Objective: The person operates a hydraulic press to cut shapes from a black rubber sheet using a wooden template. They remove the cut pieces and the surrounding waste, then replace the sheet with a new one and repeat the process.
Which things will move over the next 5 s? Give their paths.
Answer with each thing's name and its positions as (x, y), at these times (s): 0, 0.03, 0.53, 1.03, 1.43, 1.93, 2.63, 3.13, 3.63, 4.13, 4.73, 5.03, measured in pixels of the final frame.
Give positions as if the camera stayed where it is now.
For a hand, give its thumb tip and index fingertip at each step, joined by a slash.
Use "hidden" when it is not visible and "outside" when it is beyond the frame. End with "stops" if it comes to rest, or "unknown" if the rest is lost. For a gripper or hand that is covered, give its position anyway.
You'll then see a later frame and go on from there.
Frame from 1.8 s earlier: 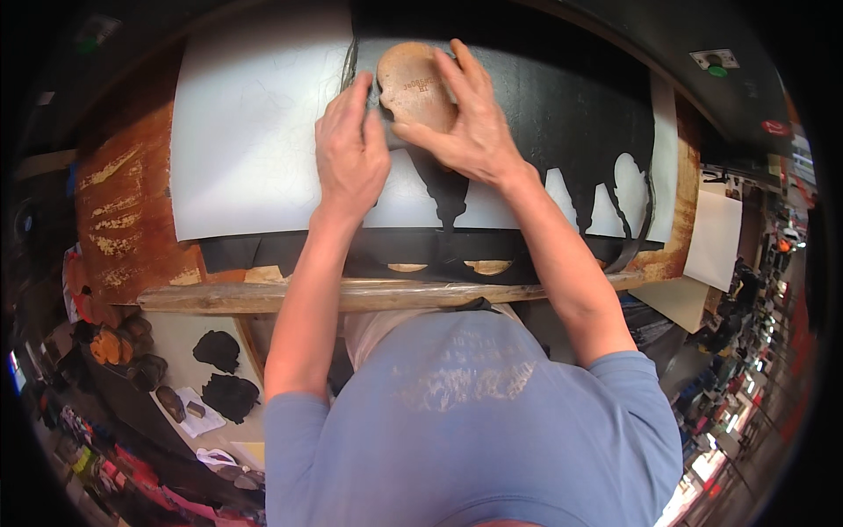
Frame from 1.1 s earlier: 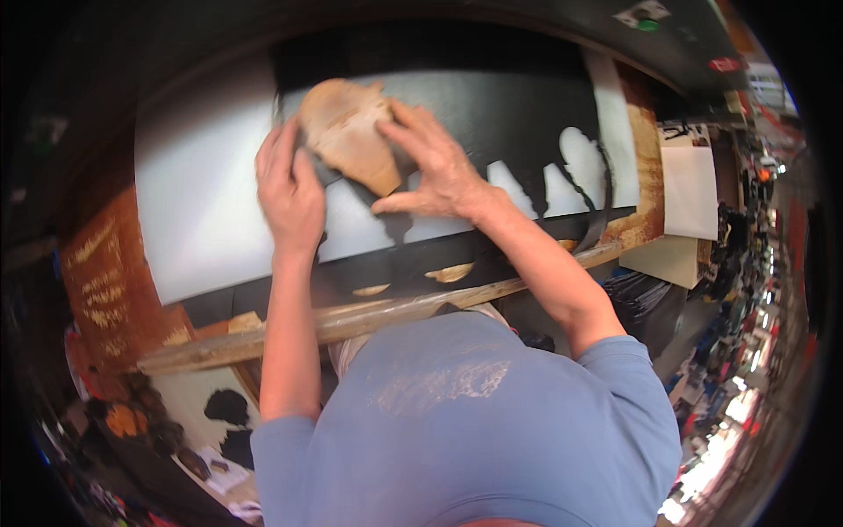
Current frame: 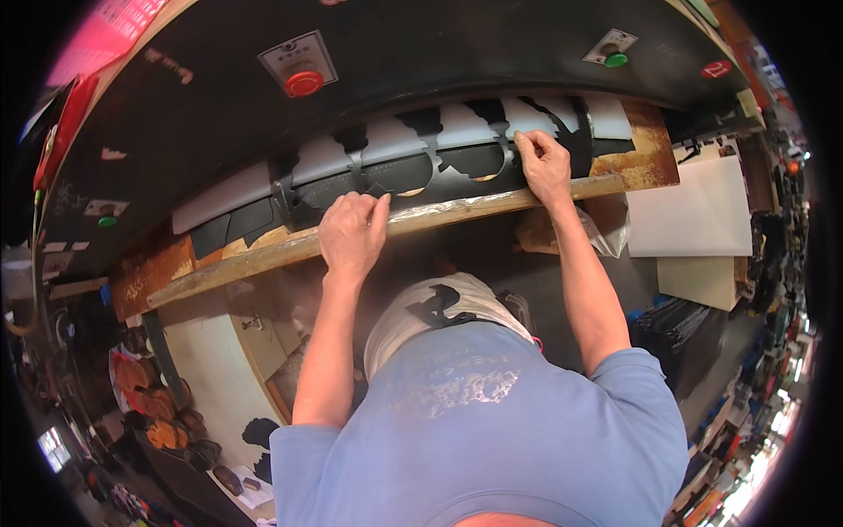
wooden cutting die template: hidden hidden (333, 109) (322, 84) (407, 81) (408, 79) hidden hidden (397, 88) (446, 55) (476, 77) (476, 78)
sliding press tray with white board: (395, 184) (396, 186) (377, 192) (394, 191) (394, 191) (394, 191) (429, 170) (419, 179) (399, 178) (419, 169) (419, 169) (419, 180)
left hand: (386, 199)/(375, 212) (387, 200)/(376, 212) (392, 217)/(383, 224) (302, 136)/(293, 114) (307, 134)/(298, 115) (336, 182)/(344, 180) (379, 188)/(370, 204) (391, 198)/(376, 213) (363, 175)/(356, 187) (351, 126)/(347, 102) (349, 159)/(355, 149) (393, 216)/(392, 215)
right hand: (519, 135)/(522, 143) (520, 134)/(522, 142) (427, 120)/(431, 111) (322, 123)/(317, 67) (404, 111)/(409, 68) (404, 110)/(422, 63) (568, 102)/(564, 108) (524, 137)/(524, 140) (400, 113)/(419, 67) (433, 82)/(444, 35) (472, 105)/(495, 66) (518, 80)/(527, 71)

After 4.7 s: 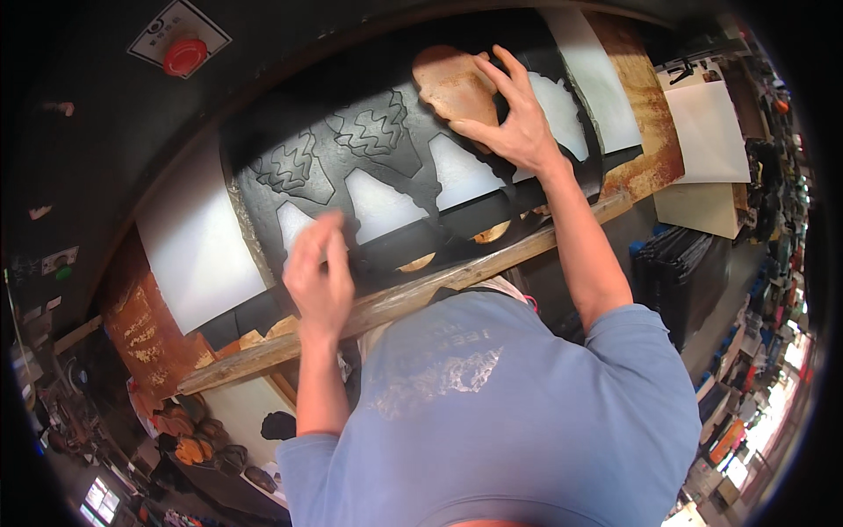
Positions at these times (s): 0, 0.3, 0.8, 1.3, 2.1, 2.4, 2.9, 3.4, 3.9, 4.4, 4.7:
wooden cutting die template: (457, 92) (457, 93) hidden hidden (399, 128) (425, 111) (433, 130) (524, 109) (537, 124) (525, 129) (525, 129)
black rubber sheet: (415, 138) (415, 138) (415, 138) (415, 138) (415, 138) (395, 141) (396, 132) (394, 142) (384, 166) (372, 175) (371, 174)
sliding press tray with white board: (415, 224) (413, 224) (428, 221) (424, 210) (376, 240) (388, 253) stops
black patterned rubber cutout: (286, 165) (286, 165) (286, 165) (286, 165) (286, 165) (286, 165) (286, 165) (286, 165) (286, 165) (281, 191) (287, 188)
left hand: (334, 235)/(336, 220) (396, 274)/(394, 277) (374, 255)/(368, 265) (384, 253)/(369, 270) (365, 283)/(352, 265) (418, 245)/(416, 235) (417, 282)/(415, 276) (261, 228)/(236, 216) (229, 196)/(237, 189) (240, 190)/(258, 177) (245, 187)/(263, 175)
right hand: (457, 126)/(476, 68) (510, 89)/(519, 74) (599, 116)/(595, 117) (538, 171)/(542, 175) (400, 154)/(413, 95) (414, 142)/(417, 80) (426, 163)/(430, 105) (510, 116)/(519, 69) (519, 125)/(534, 86) (288, 225)/(287, 156) (308, 200)/(296, 157)

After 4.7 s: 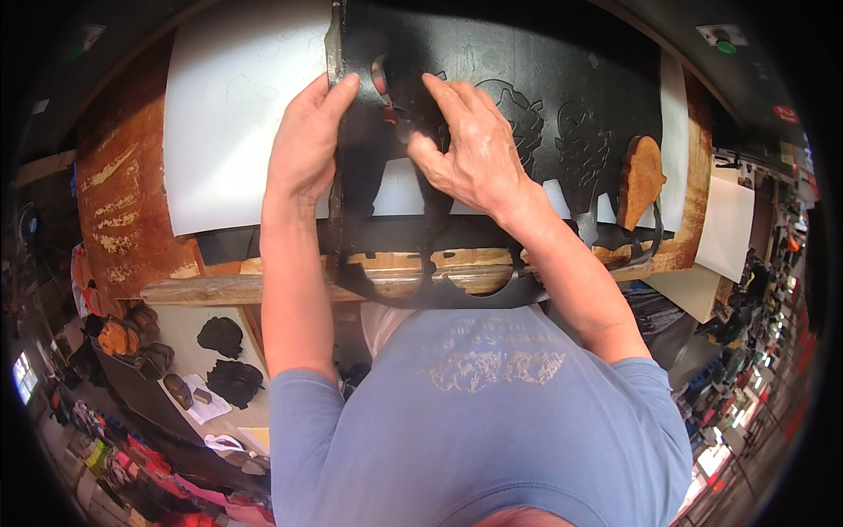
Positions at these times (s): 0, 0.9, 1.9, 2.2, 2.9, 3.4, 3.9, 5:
black rubber sheet: (494, 138) (491, 146) (499, 148) (500, 140) (527, 123) (494, 134) (483, 126) (498, 147)
black patterned rubber cutout: (411, 105) (473, 64) (549, 55) (526, 47) (573, 68) (548, 87) (518, 81) (505, 129)
black patterned rubber cutout: (514, 121) (514, 121) (514, 121) (514, 121) (514, 121) (514, 121) (514, 121) (519, 146)
left hand: (357, 78)/(380, 75) (345, 107)/(366, 117) (455, 100)/(451, 60) (441, 55)/(440, 69) (459, 45)/(431, 79) (419, 87)/(431, 102) (433, 81)/(436, 91) (448, 132)/(460, 139)
right hand: (422, 131)/(432, 77) (478, 78)/(469, 73) (546, 56)/(539, 56) (523, 43)/(517, 44) (563, 41)/(548, 48) (547, 83)/(540, 99) (516, 91)/(507, 93) (532, 142)/(533, 128)

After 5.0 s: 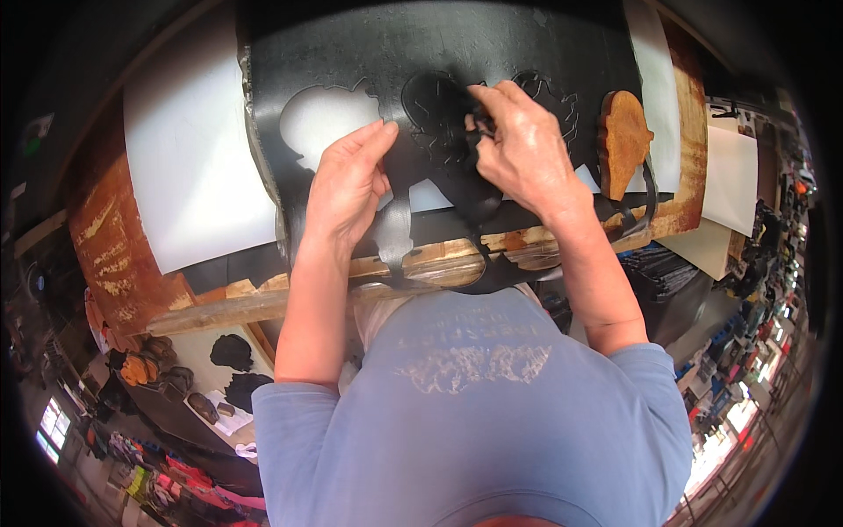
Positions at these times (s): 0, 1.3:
black rubber sheet: (448, 132) (483, 135)
black patterned rubber cutout: (448, 112) (621, 61)
black patterned rubber cutout: (450, 132) (634, 72)
left hand: (389, 128)/(406, 131) (441, 112)/(439, 98)
right hand: (484, 119)/(482, 104) (617, 70)/(612, 68)

